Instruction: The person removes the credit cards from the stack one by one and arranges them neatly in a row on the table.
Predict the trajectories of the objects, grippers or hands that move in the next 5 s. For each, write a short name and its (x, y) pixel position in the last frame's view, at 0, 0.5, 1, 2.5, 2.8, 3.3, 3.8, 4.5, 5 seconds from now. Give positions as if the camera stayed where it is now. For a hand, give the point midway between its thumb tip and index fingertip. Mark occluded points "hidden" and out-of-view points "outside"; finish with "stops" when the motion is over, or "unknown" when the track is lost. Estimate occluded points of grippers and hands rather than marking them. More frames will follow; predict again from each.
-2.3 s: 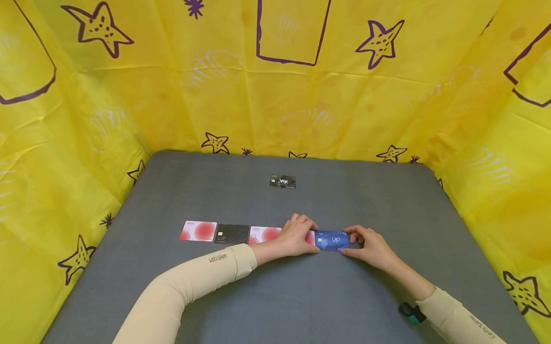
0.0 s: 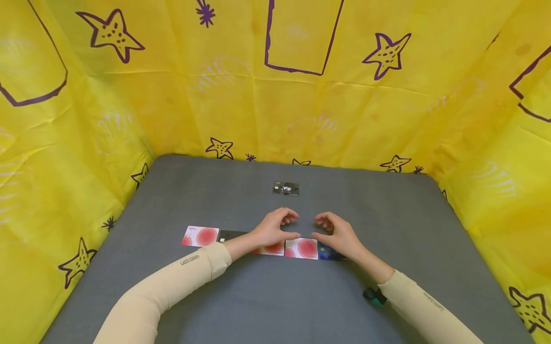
left hand: (296, 228) (284, 219) (278, 208) (274, 189) stops
right hand: (312, 229) (298, 218) (292, 207) (294, 191) stops

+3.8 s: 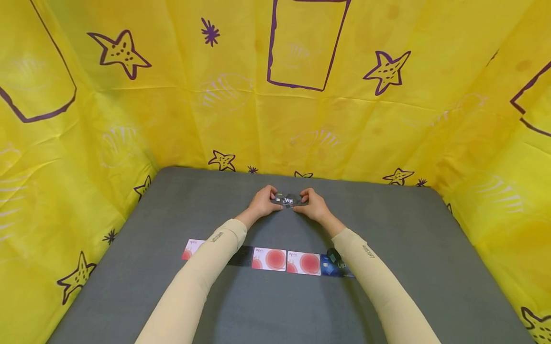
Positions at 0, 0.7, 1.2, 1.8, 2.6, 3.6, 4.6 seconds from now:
black VIP card: (288, 201) (288, 200) (288, 200) (290, 204) (296, 212) (304, 228) (317, 242)
left hand: (276, 201) (275, 201) (275, 202) (277, 204) (282, 212) (289, 228) (299, 244)
right hand: (295, 202) (295, 202) (295, 203) (298, 206) (304, 215) (314, 230) (326, 247)

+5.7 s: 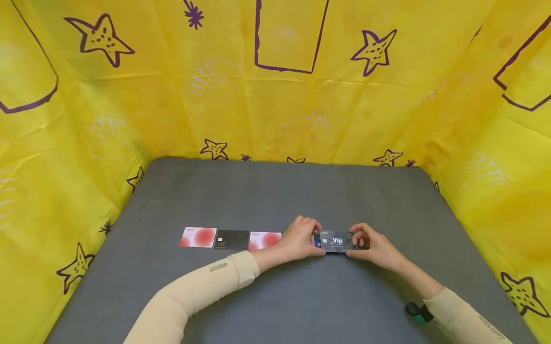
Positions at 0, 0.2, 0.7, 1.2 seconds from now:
black VIP card: (336, 241) (342, 243) (357, 244) (363, 245)
left hand: (320, 244) (327, 246) (342, 246) (348, 249)
right hand: (347, 245) (354, 247) (368, 248) (373, 249)

